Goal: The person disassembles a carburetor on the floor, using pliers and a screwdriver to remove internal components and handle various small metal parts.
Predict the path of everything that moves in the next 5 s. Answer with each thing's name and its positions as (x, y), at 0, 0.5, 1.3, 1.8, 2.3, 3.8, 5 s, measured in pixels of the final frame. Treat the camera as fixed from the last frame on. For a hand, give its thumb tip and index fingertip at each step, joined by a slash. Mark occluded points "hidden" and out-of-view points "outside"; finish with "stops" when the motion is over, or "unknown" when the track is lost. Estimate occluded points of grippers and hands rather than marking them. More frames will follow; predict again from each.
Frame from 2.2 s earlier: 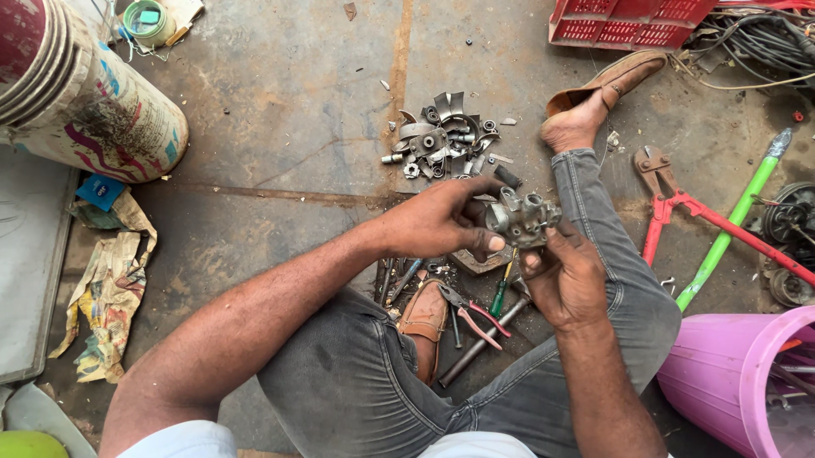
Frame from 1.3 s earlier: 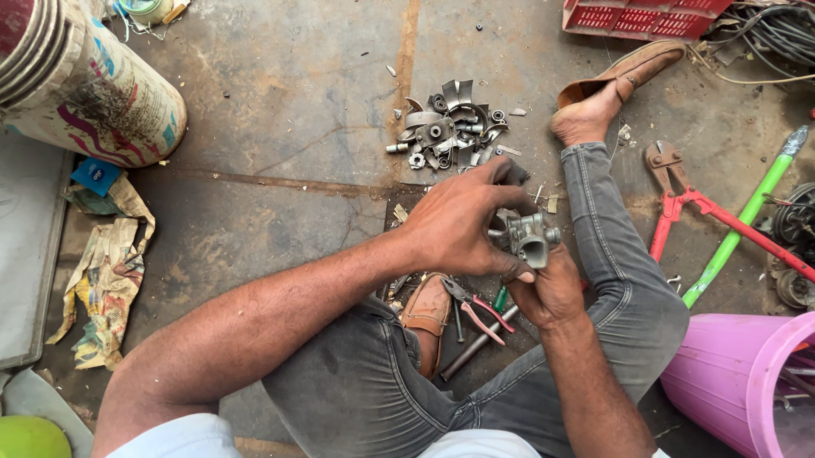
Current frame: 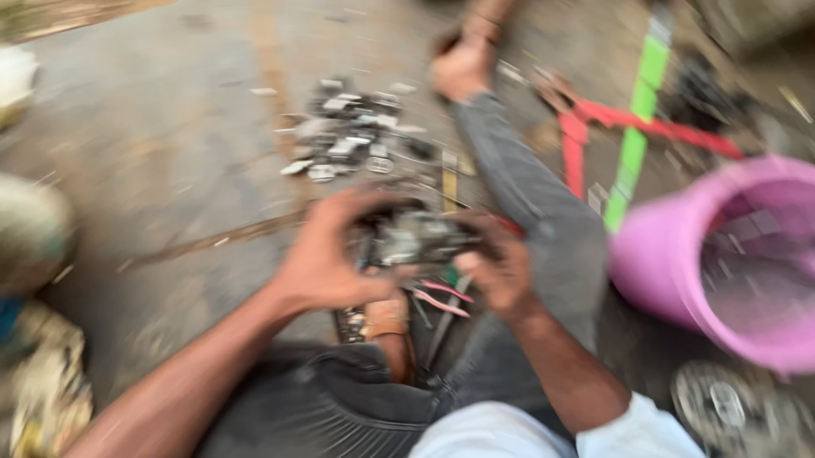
grey metal carburetor body: (418, 238) (363, 217) (365, 211) (369, 208) (361, 230) (492, 227) hidden
square grey magnet with T-handle: hidden hidden hidden hidden hidden (546, 231) (468, 291)
left hand: (400, 280)/(406, 207) (381, 253)/(373, 192) (373, 256)/(358, 195) (376, 250)/(360, 193) (383, 253)/(363, 194) (475, 191)/(479, 204) (477, 307)/(467, 283)
right hand: (465, 262)/(454, 222) (618, 356)/(624, 353) (610, 369)/(606, 372) (613, 377)/(632, 373) (655, 426)/(671, 428) (588, 245)/(601, 225) (694, 345)/(676, 341)

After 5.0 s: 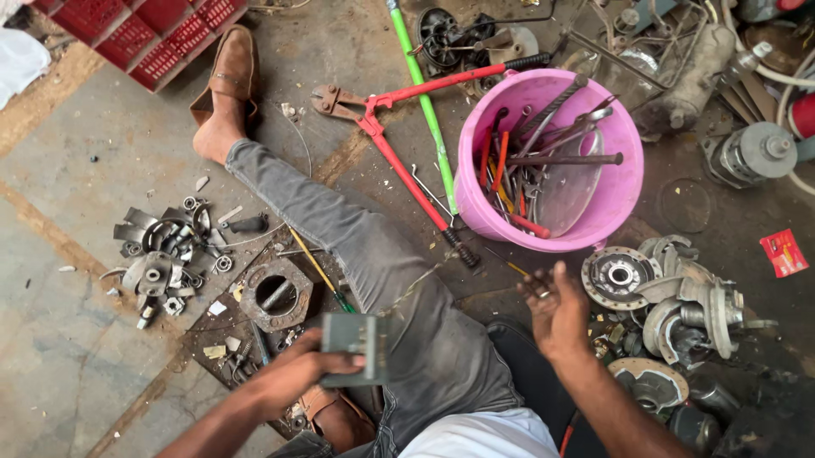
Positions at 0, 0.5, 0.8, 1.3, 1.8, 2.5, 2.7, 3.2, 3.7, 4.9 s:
square grey magnet with T-handle: (350, 350) (246, 363) (224, 351) (223, 340) (248, 334) (251, 339) (249, 311) (249, 283) (276, 324) (295, 323)
pink plastic bucket of tools: (548, 159) (560, 125) (583, 133) (603, 151) (625, 150) (635, 136) (637, 129) (616, 122) (622, 128) (622, 128)
left hand: (356, 366)/(354, 337) (238, 372)/(241, 363) (213, 364)/(225, 349) (216, 352)/(221, 345) (241, 343)/(249, 334) (251, 344)/(237, 342) (240, 323)/(243, 310) (247, 294)/(257, 289) (284, 334)/(277, 325) (191, 302)/(208, 283)
right hand: (562, 263)/(549, 267) (599, 160)/(596, 157) (672, 120)/(667, 116) (699, 158)/(725, 145) (709, 180)/(716, 184) (665, 77)/(692, 74) (639, 102)/(667, 98) (553, 151)/(584, 140) (290, 330)/(269, 273) (339, 355)/(346, 338)

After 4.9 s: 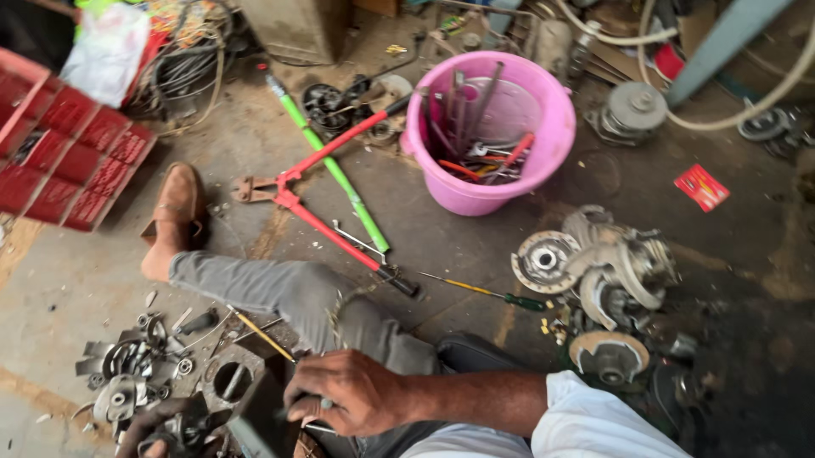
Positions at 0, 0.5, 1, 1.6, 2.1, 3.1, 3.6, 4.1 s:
grey metal carburetor body: (194, 430) hidden hidden (190, 447) (215, 437) (176, 401) (181, 392) (164, 401)
square grey magnet with T-handle: (265, 413) (208, 407) (212, 412) (203, 422) (253, 372) (243, 362) (216, 375) (225, 352)
left hand: (160, 435)/(177, 409) (182, 381)/(195, 362) (149, 403)/(194, 371) (160, 445)/(179, 396) (168, 423)/(210, 399) (179, 408)/(165, 372) (165, 401)/(166, 365) (121, 410)/(152, 386)
right hand: (294, 422)/(297, 402) (259, 435)/(270, 418) (230, 425)/(229, 408) (235, 384)/(230, 372) (273, 345)/(265, 336) (271, 350)/(277, 332) (248, 368)/(253, 346) (253, 348)/(265, 324)

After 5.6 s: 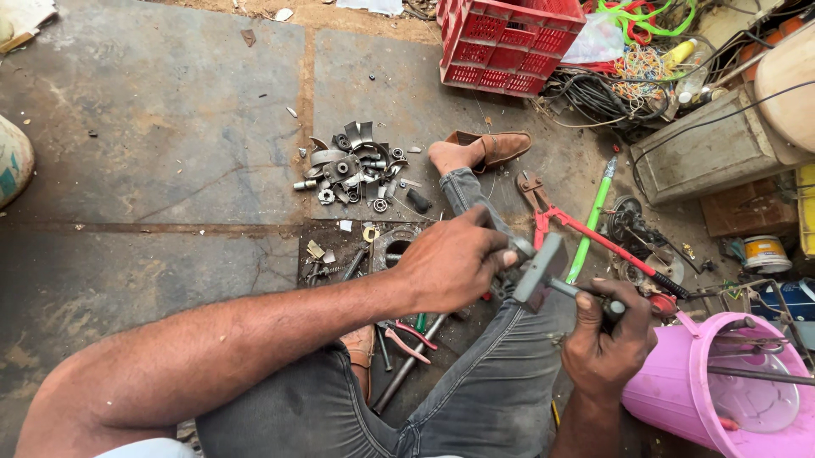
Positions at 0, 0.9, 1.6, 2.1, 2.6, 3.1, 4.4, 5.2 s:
grey metal carburetor body: (512, 252) hidden hidden (485, 305) (495, 324) (501, 316) (468, 309) (476, 317)
square grey magnet with T-handle: (541, 271) (534, 329) (517, 330) (529, 344) (525, 314) (531, 328) outside outside
left hand: (512, 261)/(505, 254) (397, 305)/(404, 293) (399, 351)/(394, 340) (484, 278)/(491, 294) (512, 294)/(509, 326) (505, 280)/(507, 319) (476, 323)/(454, 279) (478, 335)/(477, 303)
right hand: (583, 287)/(602, 284) (556, 323)/(544, 311) (540, 314)/(530, 308) (557, 329)/(547, 318) (571, 321)/(576, 320) (575, 333)/(582, 328) outside (559, 436)/(558, 430)

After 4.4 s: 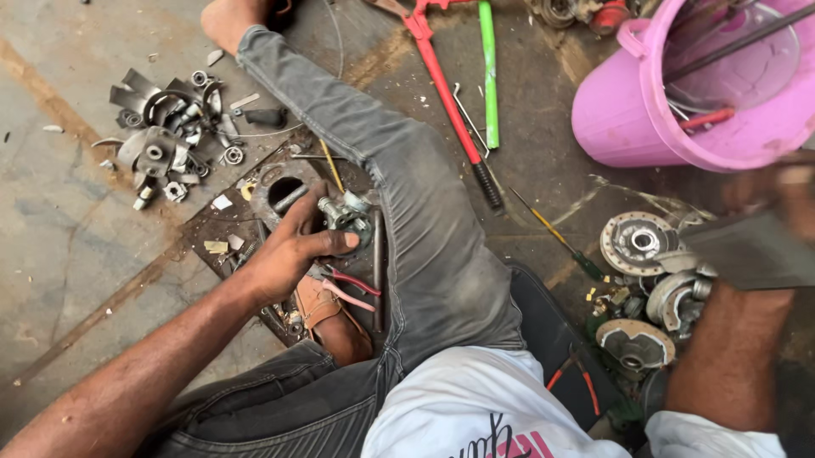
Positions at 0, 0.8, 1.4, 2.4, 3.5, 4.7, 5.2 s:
grey metal carburetor body: (345, 220) (343, 235) (347, 241) (592, 255) (611, 264) hidden hidden
square grey magnet with T-handle: (751, 252) (553, 271) (535, 286) (533, 257) (533, 257) hidden hidden
left hand: (347, 242)/(319, 189) (349, 259)/(342, 213) (352, 266)/(340, 220) (325, 242)/(323, 202) (344, 253)/(344, 217) (140, 260)/(133, 229) (207, 226)/(206, 220)
right hand: (734, 186)/(728, 193) (552, 230)/(552, 221) (543, 255)/(553, 247) (578, 264)/(602, 238) (606, 281)/(621, 266) (340, 239)/(333, 219) (346, 227)/(343, 213)

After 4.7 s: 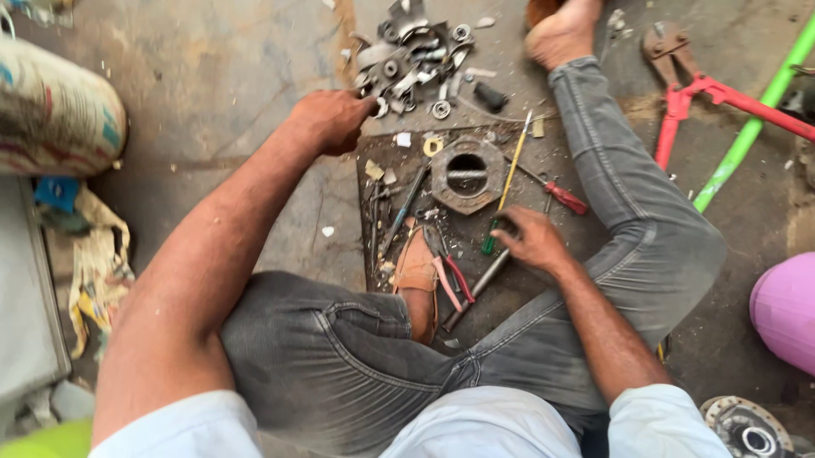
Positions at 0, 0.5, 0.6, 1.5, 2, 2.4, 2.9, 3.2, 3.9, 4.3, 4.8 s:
hexagonal iron weight: (467, 176) (467, 176) (467, 176) (467, 176) (446, 179) (452, 176) (467, 171) stops
small metal part with spring: hidden hidden hidden hidden hidden hidden hidden hidden (439, 181) (438, 185) (511, 159)
thin dark metal rod: hidden hidden hidden hidden hidden hidden hidden hidden hidden (391, 196) (319, 194)
left hand: (351, 139)/(362, 113) (415, 149)/(415, 144) (415, 145)/(412, 143) (431, 132)/(419, 128) (451, 106)/(449, 96) (383, 160)/(370, 149) (405, 212)/(392, 209) (400, 214)/(386, 216) (381, 229)/(366, 224) (407, 196)/(413, 182) (313, 158)/(312, 161)
right hand: (493, 234)/(498, 214) (498, 227)/(502, 214) (497, 226)/(503, 213) (499, 221)/(503, 209) (429, 187)/(441, 158) (446, 155)/(452, 148) (412, 182)/(411, 175) (410, 195)/(412, 178) (430, 191)/(431, 172) (428, 194)/(432, 175) (501, 166)/(511, 150)

